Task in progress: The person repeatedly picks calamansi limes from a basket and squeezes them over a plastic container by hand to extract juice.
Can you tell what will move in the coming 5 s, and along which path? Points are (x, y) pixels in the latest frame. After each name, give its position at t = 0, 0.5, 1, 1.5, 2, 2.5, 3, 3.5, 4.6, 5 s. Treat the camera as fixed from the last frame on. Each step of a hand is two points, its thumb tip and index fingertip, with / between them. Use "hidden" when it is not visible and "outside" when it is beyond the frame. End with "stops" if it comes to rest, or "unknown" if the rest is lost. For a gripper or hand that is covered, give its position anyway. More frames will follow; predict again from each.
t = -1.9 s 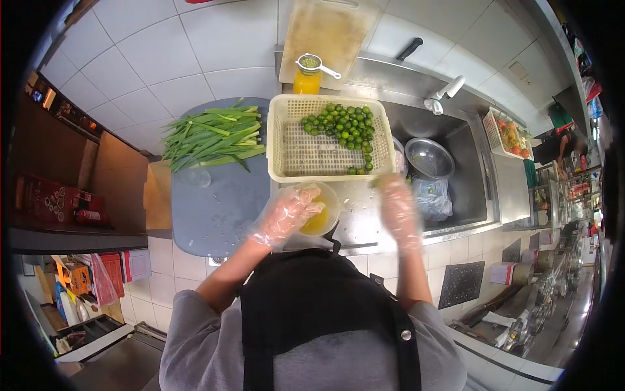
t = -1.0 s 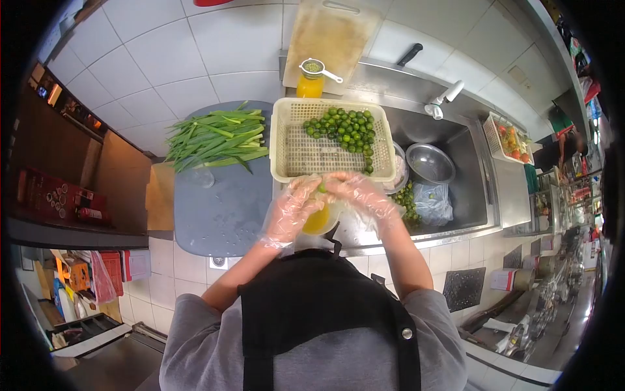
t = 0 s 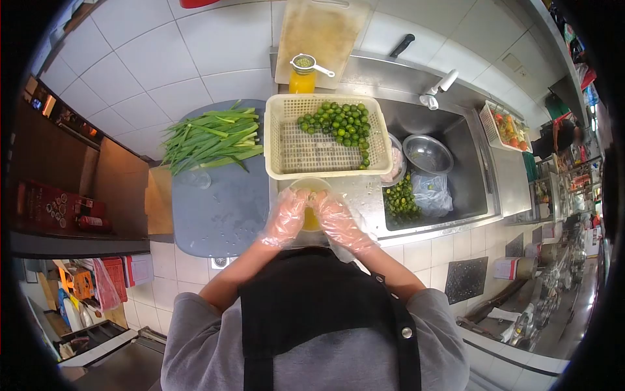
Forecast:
green calamansi lime: hidden hidden hidden hidden hidden hidden (346, 138) (314, 191) (309, 198) (307, 195)
left hand: (306, 196)/(309, 192) (306, 197)/(310, 194) (303, 197)/(304, 196) (307, 200)/(307, 200) (304, 204)/(309, 194) (305, 209)/(313, 203) (300, 212)/(308, 208) (304, 195)/(305, 188) (304, 202)/(309, 194) (303, 200)/(309, 192)
right hand: (313, 200)/(315, 203) (319, 201)/(319, 201) (315, 200)/(313, 205) (317, 206)/(316, 208) (314, 200)/(311, 198) (407, 171)/(409, 166) (339, 141)/(342, 141) (310, 196)/(310, 186) (311, 210)/(311, 204) (315, 203)/(316, 196)

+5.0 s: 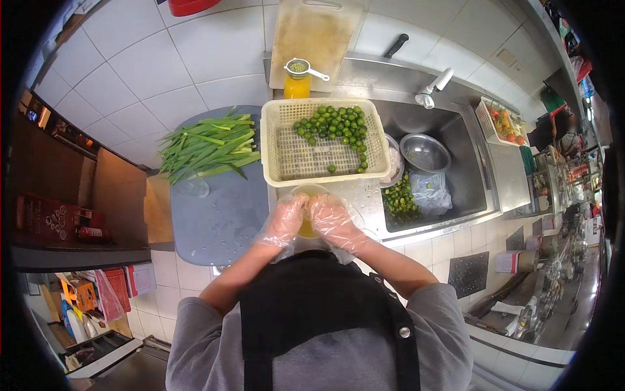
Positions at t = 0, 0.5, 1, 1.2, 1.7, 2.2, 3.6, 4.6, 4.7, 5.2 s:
green calamansi lime: (332, 168) (332, 168) (332, 168) (332, 168) (334, 167) (314, 176) (310, 202) (309, 199) (309, 201) (309, 206)
left hand: (303, 207)/(308, 198) (304, 208)/(309, 200) (303, 206)/(305, 202) (310, 204)/(308, 196) (318, 210)/(317, 202) (308, 199)/(309, 184) (306, 209)/(308, 197) (303, 201)/(307, 193) (304, 203)/(307, 196) (303, 204)/(306, 201)
right hand: (315, 210)/(315, 203) (316, 209)/(315, 206) (309, 209)/(310, 208) (321, 206)/(319, 204) (335, 156)/(333, 154) (318, 172)/(321, 174) (311, 205)/(309, 203) (316, 206)/(314, 202) (317, 209)/(314, 205) (313, 211)/(313, 209)

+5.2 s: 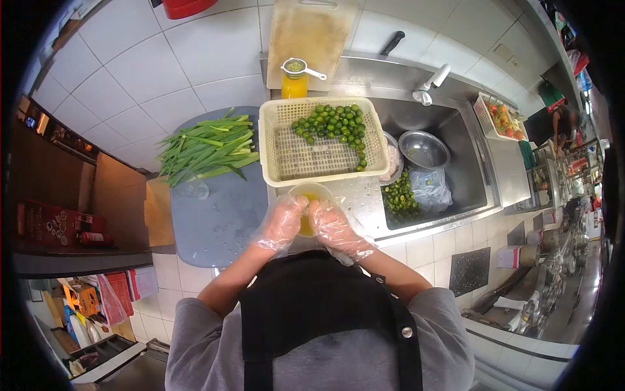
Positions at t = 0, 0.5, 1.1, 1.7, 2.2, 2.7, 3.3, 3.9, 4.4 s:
green calamansi lime: (310, 141) (310, 141) (310, 138) (307, 199) (307, 201) (308, 203) (314, 199) hidden hidden
green calamansi lime: hidden hidden hidden hidden hidden hidden hidden (342, 135) (313, 185)
left hand: (303, 203)/(305, 200) (313, 207)/(313, 197) (305, 211)/(307, 205) (303, 204)/(304, 193) (302, 205)/(306, 200) (305, 204)/(307, 198) (311, 201)/(310, 194) (309, 212)/(307, 207) (309, 197)/(306, 183)
right hand: (313, 210)/(313, 208) (395, 185)/(395, 171) (309, 142)/(311, 140) (311, 204)/(309, 196) (307, 208)/(311, 201) (315, 210)/(312, 203) (327, 201)/(325, 197) (339, 139)/(339, 139) (315, 187)/(312, 182)

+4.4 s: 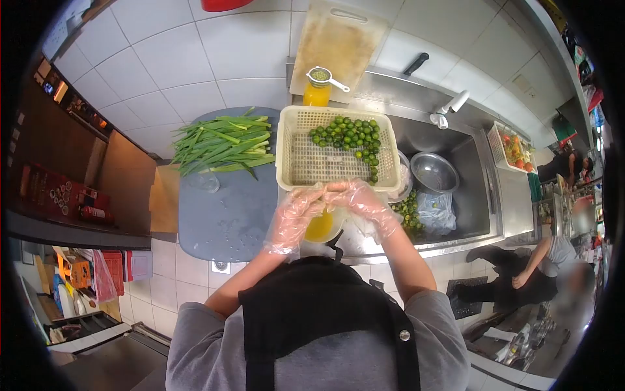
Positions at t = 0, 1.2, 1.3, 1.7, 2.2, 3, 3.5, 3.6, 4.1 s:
green calamansi lime: (325, 193) (322, 208) (322, 205) (318, 205) (318, 209) (316, 206) (313, 209) (314, 209) hidden
left hand: (320, 204)/(319, 190) (314, 210)/(318, 207) (315, 210)/(316, 204) (316, 211)/(314, 198) (314, 208)/(311, 209) (312, 206)/(314, 202) (300, 205)/(299, 204) (300, 206)/(300, 204) (303, 215)/(300, 215)
right hand: (327, 195)/(324, 191) (319, 210)/(320, 208) (320, 211)/(321, 205) (325, 212)/(323, 202) (322, 215)/(317, 208) (320, 210)/(318, 202) (314, 207)/(311, 208) (322, 208)/(318, 205) (380, 154)/(383, 156)

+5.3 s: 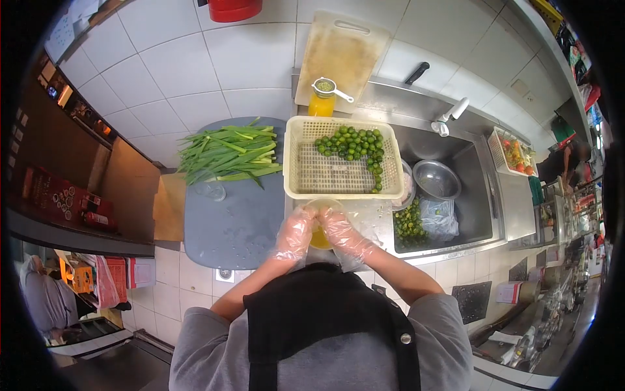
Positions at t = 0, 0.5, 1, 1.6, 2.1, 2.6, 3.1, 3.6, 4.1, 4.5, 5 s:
green calamansi lime: (318, 212) (319, 214) (322, 215) (323, 217) (322, 220) (389, 197) hidden hidden hidden hidden hidden
green calamansi lime: hidden hidden hidden hidden hidden hidden (324, 147) (329, 160) (320, 214) (320, 212) (325, 219)
left hand: (313, 217)/(317, 209) (310, 217)/(315, 209) (317, 219)/(321, 212) (320, 218)/(319, 212) (322, 223)/(317, 217) (325, 217)/(321, 212) (322, 225)/(321, 223) (315, 214)/(314, 210) (314, 217)/(320, 205) (317, 211)/(318, 203) (320, 218)/(321, 212)
right hand: (320, 216)/(318, 212) (322, 215)/(320, 209) (325, 220)/(324, 213) (326, 221)/(327, 219) (327, 225)/(327, 222) (392, 206)/(388, 198) (328, 152)/(325, 150) (326, 163)/(326, 155) (324, 214)/(319, 211) (323, 213)/(319, 202) (323, 222)/(323, 217)

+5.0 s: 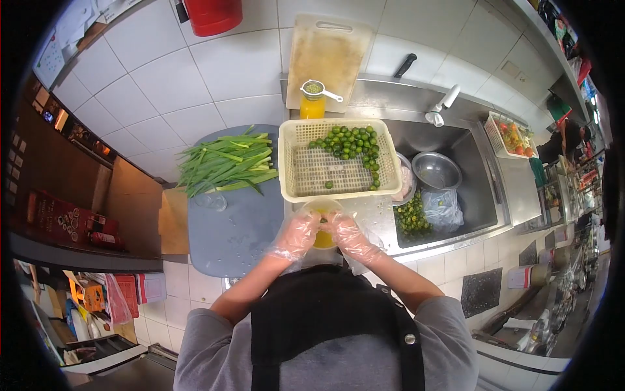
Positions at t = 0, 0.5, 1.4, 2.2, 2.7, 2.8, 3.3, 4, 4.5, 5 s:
green calamansi lime: (329, 184) (329, 184) (329, 184) (331, 182) (319, 208) (318, 211) (320, 221) (320, 220) hidden hidden
left hand: (318, 219)/(319, 214) (311, 218)/(317, 216) (322, 223)/(326, 215) (317, 225)/(320, 218) (316, 213)/(313, 201) (318, 217)/(314, 206) (319, 224)/(318, 217) (319, 223)/(321, 213) (287, 208)/(287, 203) (302, 241)/(299, 229)
right hand: (321, 223)/(322, 218) (327, 217)/(324, 214) (402, 190)/(406, 186) (326, 177)/(331, 174) (322, 210)/(320, 204) (321, 214)/(321, 210) (324, 222)/(325, 217) (335, 217)/(329, 210) (351, 208)/(351, 205) (347, 211)/(348, 210)

